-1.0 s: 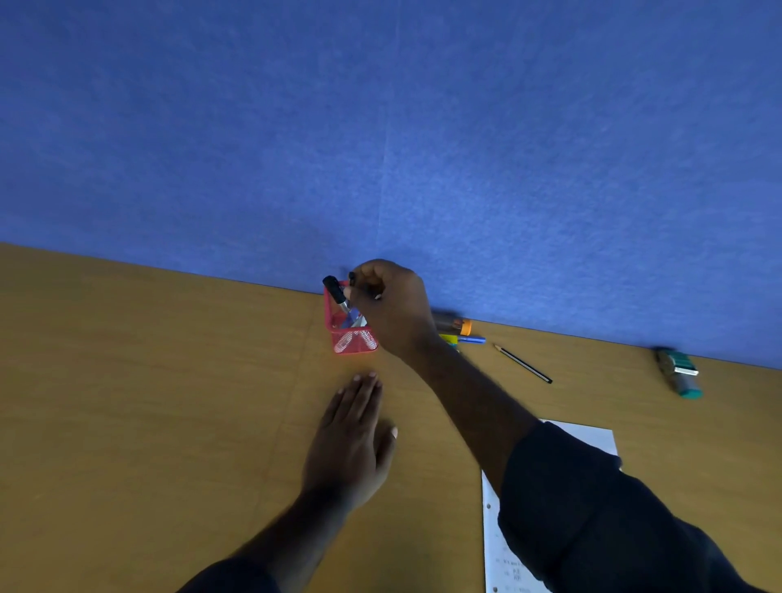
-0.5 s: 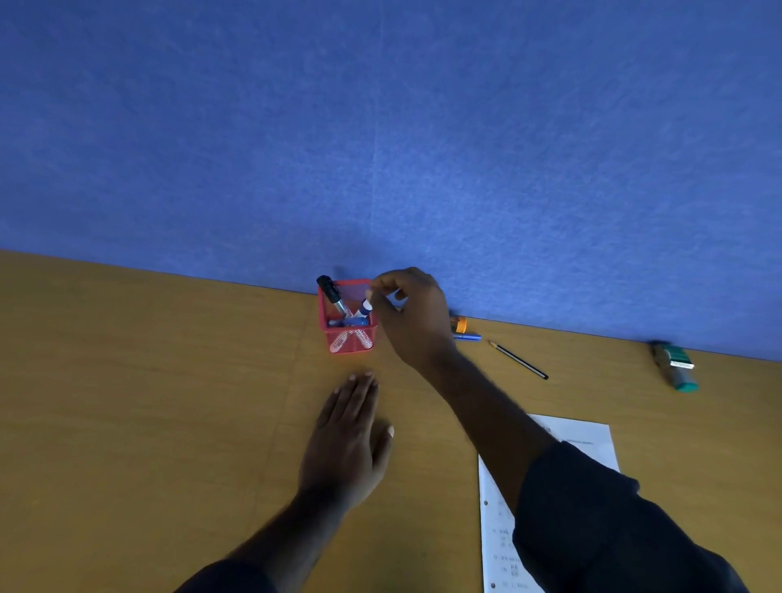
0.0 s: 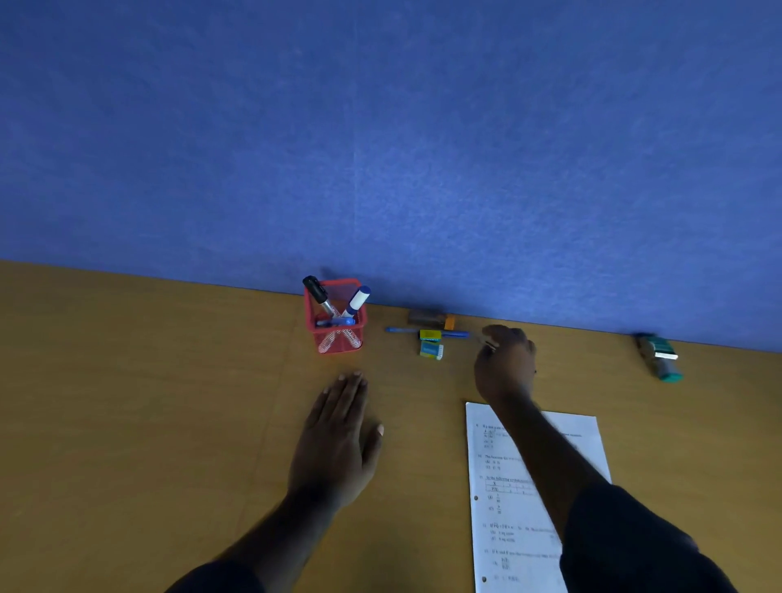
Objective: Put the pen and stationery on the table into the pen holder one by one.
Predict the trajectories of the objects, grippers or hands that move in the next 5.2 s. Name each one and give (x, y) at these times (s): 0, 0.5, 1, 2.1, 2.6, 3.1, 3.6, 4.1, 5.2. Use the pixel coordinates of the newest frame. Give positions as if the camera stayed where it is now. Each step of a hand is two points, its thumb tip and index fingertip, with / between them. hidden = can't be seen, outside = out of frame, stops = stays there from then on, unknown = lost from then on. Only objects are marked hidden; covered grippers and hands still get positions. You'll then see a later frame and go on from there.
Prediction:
black pencil: (491, 344) (481, 345) (386, 288) hidden hidden hidden hidden hidden hidden
teal eraser and yellow sharpener: (430, 344) (430, 344) (430, 344) (430, 344) (430, 347) (424, 331) (351, 280) (328, 317) (328, 317)
right hand: (492, 352)/(486, 330) (487, 353)/(488, 322) (394, 282)/(396, 259) (437, 357)/(435, 322) (426, 362)/(435, 325) (412, 348)/(420, 321) (340, 295)/(352, 280) (372, 285)/(370, 275) (458, 335)/(453, 322)

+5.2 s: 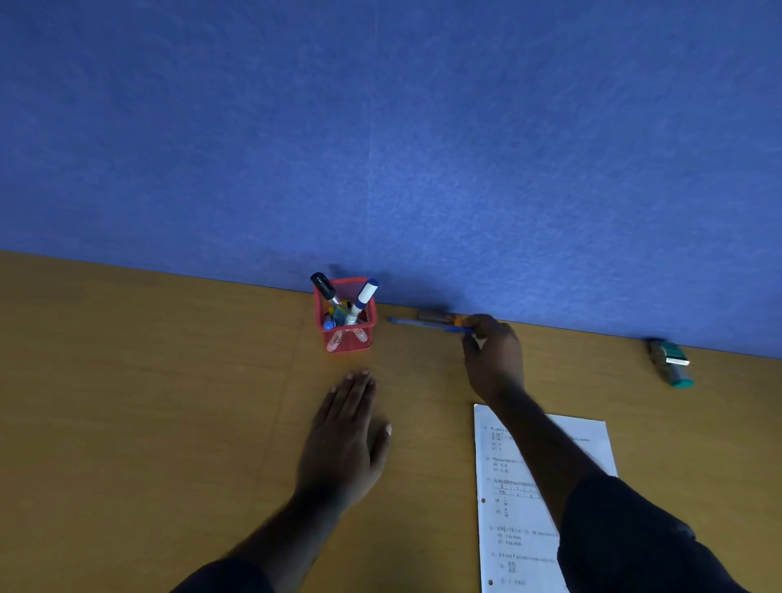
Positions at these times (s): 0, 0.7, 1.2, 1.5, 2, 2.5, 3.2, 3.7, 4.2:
blue ballpoint pen: (431, 325) (379, 296) (371, 313) (371, 313) (371, 313) (371, 313) hidden hidden hidden
translucent case with orange cap: (440, 318) (439, 319) (439, 320) (439, 321) (434, 340) (436, 303) (329, 288) (335, 296) (340, 315)
right hand: (467, 336)/(462, 323) (401, 275)/(398, 260) (404, 292)/(401, 288) (453, 339)/(450, 309) (438, 355)/(445, 337) (442, 310)/(454, 299) (330, 287)/(336, 276) (336, 298)/(339, 291) (355, 300)/(352, 286)

